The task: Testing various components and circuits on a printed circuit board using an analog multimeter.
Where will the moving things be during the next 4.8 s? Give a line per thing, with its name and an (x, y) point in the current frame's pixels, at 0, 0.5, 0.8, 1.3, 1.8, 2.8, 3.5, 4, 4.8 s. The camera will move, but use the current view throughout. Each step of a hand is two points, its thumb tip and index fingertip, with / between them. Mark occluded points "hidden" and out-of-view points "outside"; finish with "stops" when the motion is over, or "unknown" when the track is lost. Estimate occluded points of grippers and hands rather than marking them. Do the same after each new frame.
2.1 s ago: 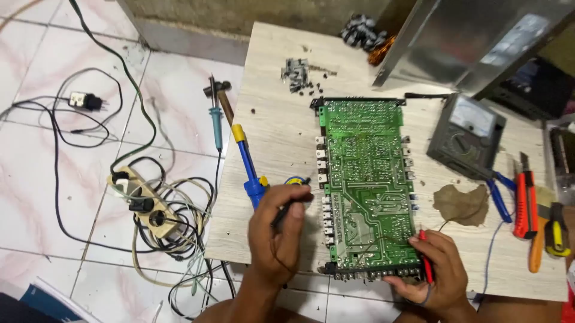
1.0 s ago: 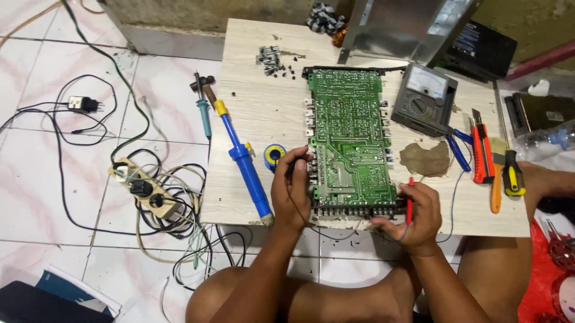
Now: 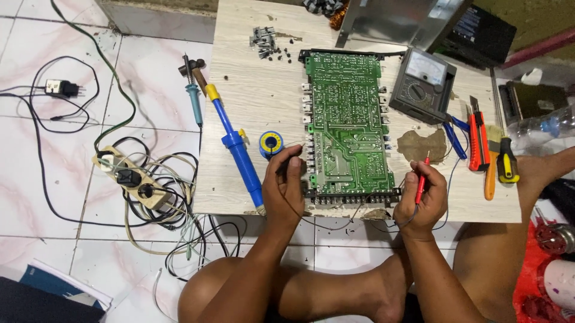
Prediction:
red multimeter probe: (421, 182) (425, 183) (431, 176) (440, 174) (422, 177) (425, 181) (354, 187) (351, 185) (350, 181)
black multimeter probe: hidden hidden hidden hidden (295, 139) (284, 170) (285, 163) (291, 161) (296, 161)
left hand: (296, 161)/(302, 149) (284, 160)/(286, 150) (262, 144)/(265, 138) (278, 146)/(281, 137) (306, 136)/(306, 124) (296, 158)/(300, 146) (298, 161)/(302, 156) (307, 159)/(309, 155) (310, 160)/(311, 157)
right hand: (412, 172)/(419, 165) (414, 174)/(418, 165) (424, 167)/(430, 157) (432, 163)/(435, 150) (419, 175)/(422, 165) (422, 173)/(427, 163) (340, 182)/(339, 174) (339, 183)/(338, 174) (337, 180)/(335, 171)

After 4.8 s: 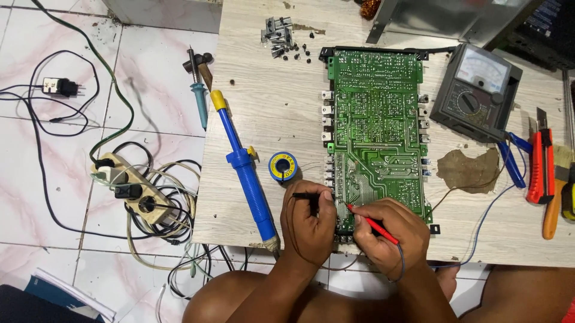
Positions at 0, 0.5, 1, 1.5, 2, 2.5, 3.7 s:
red multimeter probe: (375, 225) (375, 225) (375, 226) (375, 226) (374, 226) (375, 226) (411, 244)
black multimeter probe: (310, 196) (310, 197) (310, 197) (310, 197) (310, 197) (310, 197) (301, 213)
left hand: (327, 196)/(329, 192) (328, 197)/(330, 193) (328, 198)/(329, 194) (327, 198)/(329, 194) (327, 198)/(329, 195) (327, 199)/(330, 197) (312, 203)/(317, 195)
right hand: (358, 221)/(357, 211) (360, 221)/(357, 213) (359, 222)/(358, 214) (361, 222)/(358, 216) (360, 224)/(359, 216) (360, 222)/(358, 215) (390, 234)/(388, 221)

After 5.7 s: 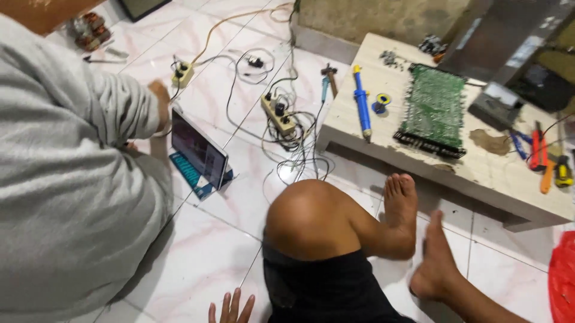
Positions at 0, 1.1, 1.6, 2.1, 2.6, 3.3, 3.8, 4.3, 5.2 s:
red multimeter probe: hidden (553, 164) (530, 174) (485, 111) (482, 85) (480, 138) (460, 149) (460, 148) (452, 163)
black multimeter probe: hidden (527, 138) (511, 158) (461, 115) (460, 79) (487, 125) (461, 134) (459, 137) (450, 155)
left hand: (250, 307)/(251, 295) (231, 44)/(227, 53) (240, 42)/(219, 55) (215, 38)/(202, 49) (224, 31)/(213, 43) (248, 25)/(224, 46) (250, 34)/(223, 50) (351, 168)/(350, 154) (379, 147)/(374, 136)
right hand: (441, 209)/(429, 231) (542, 156)/(545, 149) (518, 169)/(524, 162) (470, 110)/(465, 106) (462, 89)/(458, 95) (479, 129)/(470, 133) (455, 138)/(446, 142) (450, 143)/(444, 148) (438, 169)/(443, 168)

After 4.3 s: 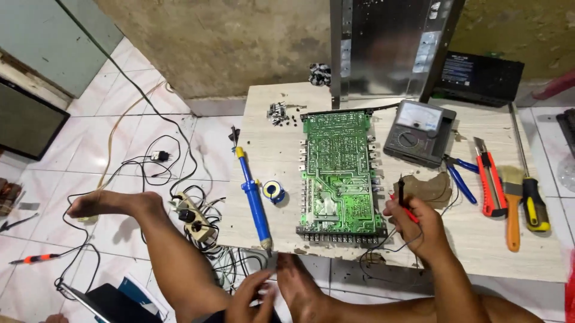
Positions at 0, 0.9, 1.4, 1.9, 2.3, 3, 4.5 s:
red multimeter probe: (405, 210) (401, 235) (385, 256) (411, 228) (383, 239) (354, 241) (344, 235)
black multimeter probe: (401, 193) (396, 222) (344, 252) (288, 238) (298, 246) (299, 241) (303, 238)
left hand: (273, 294)/(266, 274) (300, 248)/(294, 230) (330, 271)/(329, 242) (302, 238)/(302, 221) (306, 234)/(304, 219) (311, 234)/(309, 218) (315, 230)/(312, 228)
right hand: (390, 207)/(387, 211) (384, 252)/(391, 245) (371, 264)/(369, 250) (397, 227)/(392, 214) (373, 238)/(369, 228) (343, 236)/(341, 233) (335, 231)/(333, 227)

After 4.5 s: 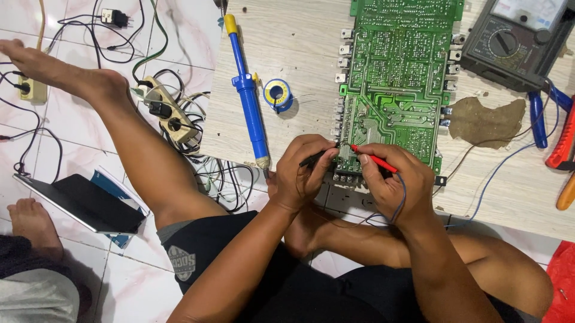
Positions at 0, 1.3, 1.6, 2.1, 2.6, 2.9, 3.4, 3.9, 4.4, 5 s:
red multimeter probe: (376, 160) (372, 155) (373, 155) (374, 150) (374, 147) stops
black multimeter probe: (317, 156) (314, 150) (315, 150) (314, 146) (317, 143) (314, 146) (316, 141) stops
left hand: (335, 149)/(332, 145) (333, 144)/(331, 139) (333, 143)/(332, 139) (331, 145)/(329, 138) (333, 138)/(331, 137) (332, 140)/(332, 136) (327, 136)/(331, 124) (332, 138)/(334, 126) stops
right hand: (363, 153)/(361, 148) (363, 149)/(360, 144) (360, 149)/(358, 143) (363, 153)/(360, 140) (361, 148)/(357, 139) (359, 146)/(355, 138) (364, 140)/(360, 133) stops

